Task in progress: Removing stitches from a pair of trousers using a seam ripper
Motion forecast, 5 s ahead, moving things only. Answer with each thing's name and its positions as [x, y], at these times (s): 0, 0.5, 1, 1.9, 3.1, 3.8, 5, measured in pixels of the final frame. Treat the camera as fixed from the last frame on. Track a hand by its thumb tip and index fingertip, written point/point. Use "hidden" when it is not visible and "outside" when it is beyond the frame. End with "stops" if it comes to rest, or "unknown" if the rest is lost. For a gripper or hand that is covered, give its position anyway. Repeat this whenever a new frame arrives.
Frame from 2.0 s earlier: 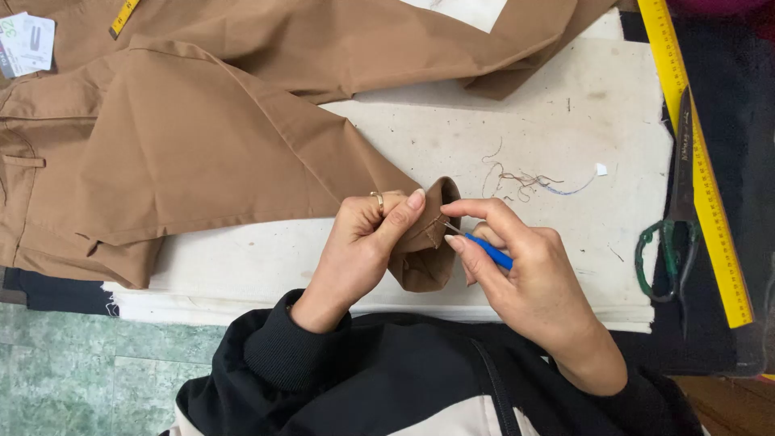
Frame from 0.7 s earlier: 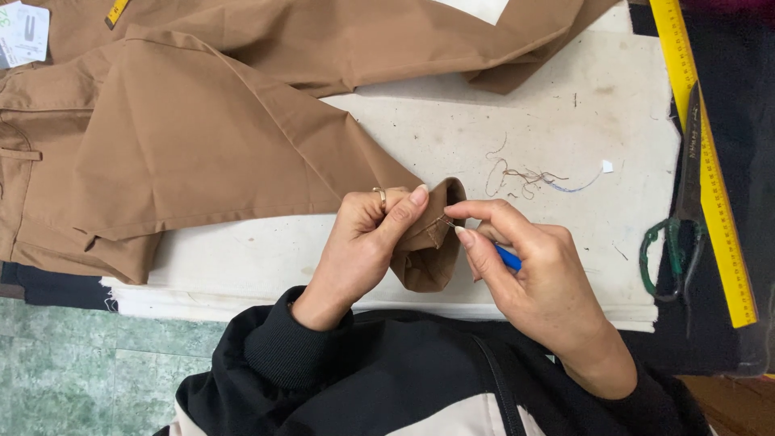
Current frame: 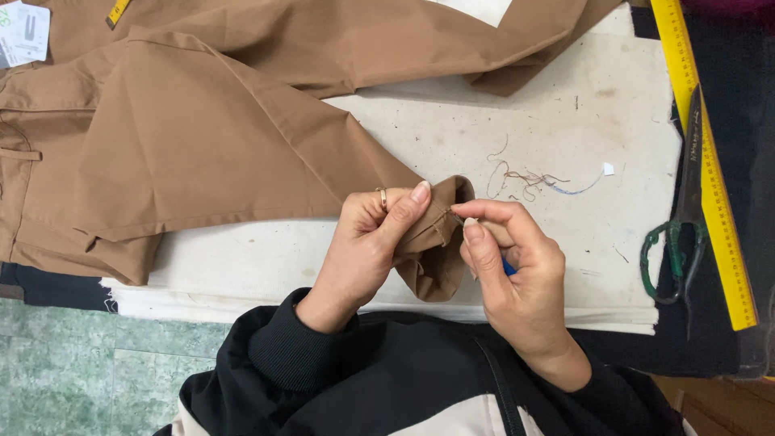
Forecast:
blue seam ripper: [505, 263] [507, 263] [505, 261] hidden [502, 251] [476, 235] [508, 235]
left hand: [424, 189]/[383, 232] [426, 187]/[410, 241] [427, 191]/[406, 243] [407, 185]/[378, 231] [414, 191]/[384, 234] [430, 198]/[406, 241] [439, 202]/[415, 243]
right hand: [471, 228]/[458, 213] [468, 233]/[455, 211] [466, 235]/[455, 216] [580, 170]/[553, 181] [462, 230]/[450, 202] [476, 204]/[464, 205] [469, 230]/[477, 226]

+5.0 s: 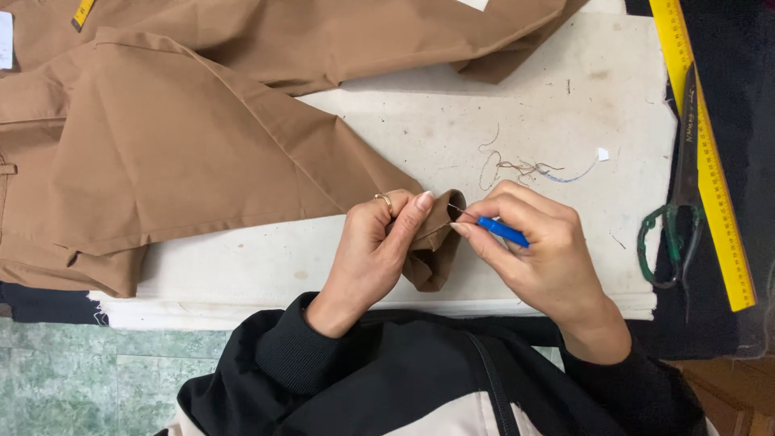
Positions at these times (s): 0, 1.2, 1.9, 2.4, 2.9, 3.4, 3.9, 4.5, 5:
brown trousers: [212, 145] [228, 142] [214, 140] [214, 126] [210, 124] stops
blue seam ripper: [499, 229] [531, 229] [516, 208] [511, 246] [496, 247] [488, 249] [528, 195] [561, 164] [504, 243]
left hand: [427, 197]/[404, 241] [419, 233]/[410, 226] [414, 214]/[413, 220] [434, 212]/[419, 233] [424, 210]/[414, 236] [424, 203]/[411, 230] [426, 210]/[412, 235] [415, 199]/[386, 237] [416, 203]/[390, 237]
right hand: [459, 225]/[467, 220] [513, 224]/[510, 199] [481, 205]/[476, 200] [469, 228]/[450, 194] [457, 232]/[442, 197] [448, 229]/[429, 192] [494, 174]/[482, 158] [535, 156]/[509, 157] [461, 221]/[443, 179]

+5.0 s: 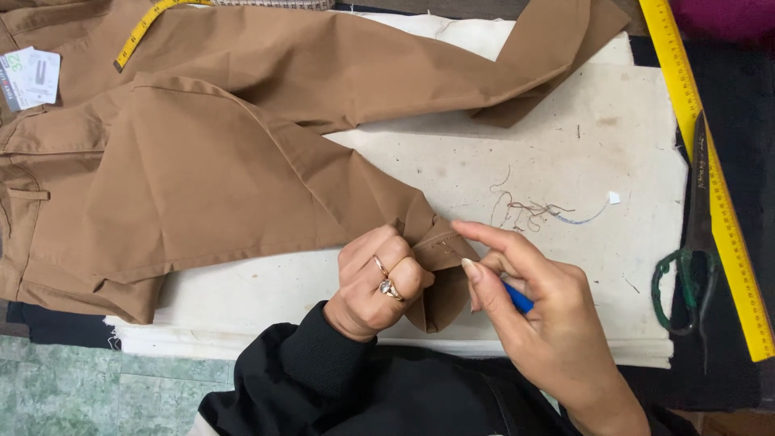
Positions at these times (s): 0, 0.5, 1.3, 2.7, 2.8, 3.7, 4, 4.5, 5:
blue seam ripper: [512, 294] [510, 296] [511, 293] hidden hidden [512, 290] [538, 285] [521, 284] [517, 292]
left hand: [427, 252]/[400, 283] [425, 260]/[431, 266] [429, 254]/[427, 265] [423, 243]/[408, 274] [419, 242]/[414, 276] [428, 250]/[412, 277] [420, 245]/[405, 281] [428, 249]/[410, 278] [418, 246]/[411, 276]
right hand: [470, 271]/[453, 228] [466, 270]/[449, 236] [467, 265]/[450, 233] [484, 243]/[470, 220] [551, 210]/[540, 187] [468, 259]/[453, 239] [490, 250]/[470, 224] [473, 250]/[460, 225] [471, 265]/[451, 239]

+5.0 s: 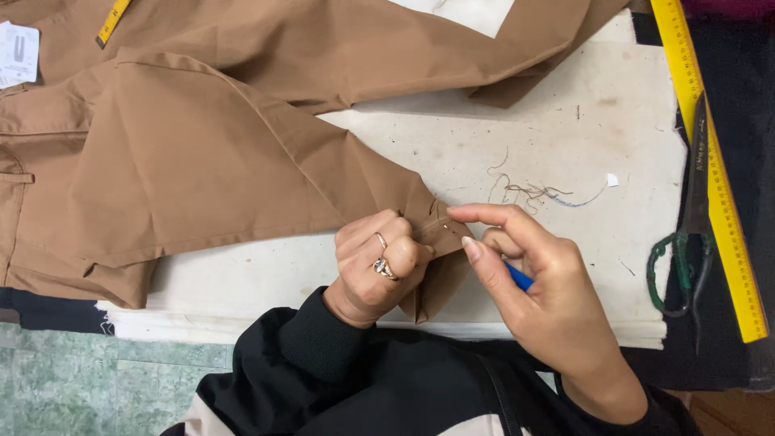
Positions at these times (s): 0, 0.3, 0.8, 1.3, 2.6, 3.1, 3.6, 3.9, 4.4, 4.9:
right hand: [468, 246]/[448, 220] [469, 246]/[450, 220] [538, 195]/[528, 175] [473, 245]/[455, 219] [476, 245]/[461, 219] [477, 247]/[458, 220] [474, 241]/[458, 220] [593, 179]/[583, 157] [478, 246]/[456, 221] [545, 199]/[529, 179]

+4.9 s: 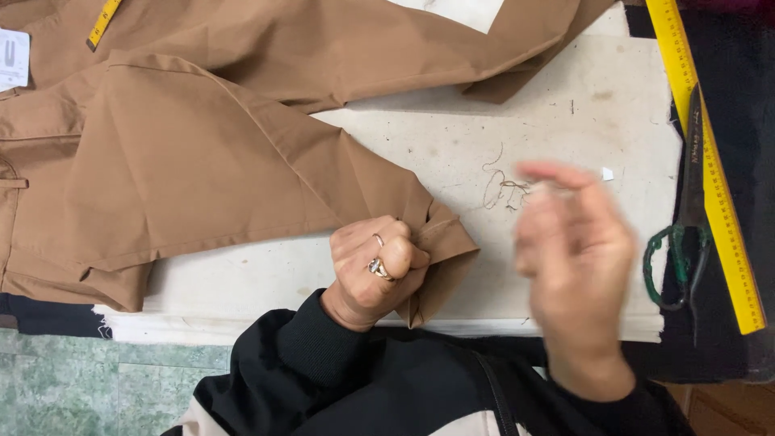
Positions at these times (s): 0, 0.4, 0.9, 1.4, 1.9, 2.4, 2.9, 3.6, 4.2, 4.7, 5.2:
brown trousers: [219, 154] [220, 154] [221, 154] [221, 153] [220, 154] [207, 159] [191, 135] [195, 122] [189, 120] [192, 119] [196, 119]
blue seam ripper: [521, 270] [523, 269] [520, 268] [522, 270] [504, 264] [489, 258] [506, 146] [472, 261] [451, 259] stops
left hand: [404, 227]/[405, 263] [406, 225]/[402, 258] [408, 228]/[404, 261] [409, 228]/[405, 258] [403, 225]/[405, 259] [403, 209]/[392, 187] [349, 204]/[346, 224] [376, 210]/[371, 228] [385, 202]/[379, 225] [392, 205]/[391, 225] [385, 210]/[387, 225]
right hand: [536, 193]/[520, 174] [478, 240]/[455, 219] [473, 230]/[459, 216] [474, 241]/[453, 215] [492, 221]/[477, 202] [426, 262]/[458, 228] [483, 141]/[477, 128] [434, 230]/[415, 212] [412, 231]/[401, 207] stops

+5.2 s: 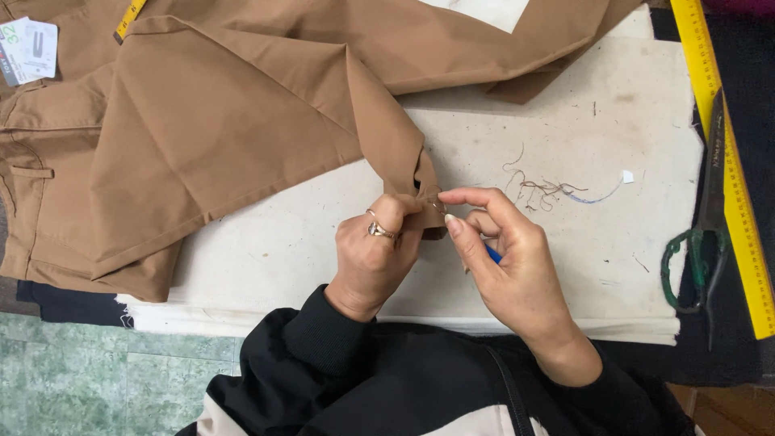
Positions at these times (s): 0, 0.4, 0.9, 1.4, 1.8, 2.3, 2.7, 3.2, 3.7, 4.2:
brown trousers: [240, 105] [243, 112] [244, 112] [245, 115] stops
blue seam ripper: [490, 252] [498, 257] [499, 259] [500, 258] [505, 260] [508, 260] [512, 261] [512, 261] [512, 261] hidden
left hand: [418, 201]/[420, 216] [428, 209]/[411, 200] [417, 209]/[419, 211] [423, 208]/[418, 215] [424, 210]/[416, 210] [406, 221]/[416, 210] [422, 212]/[416, 212] [426, 215]/[423, 213] [430, 214]/[422, 214] [420, 220]/[417, 217]
right hand: [452, 222]/[439, 198] [454, 225]/[451, 201] [454, 228]/[445, 204] [460, 218]/[452, 201] [460, 224]/[448, 200] [567, 163]/[568, 144] [463, 225]/[450, 201] [475, 210]/[460, 196] [463, 226]/[451, 204] [573, 167]/[562, 148]

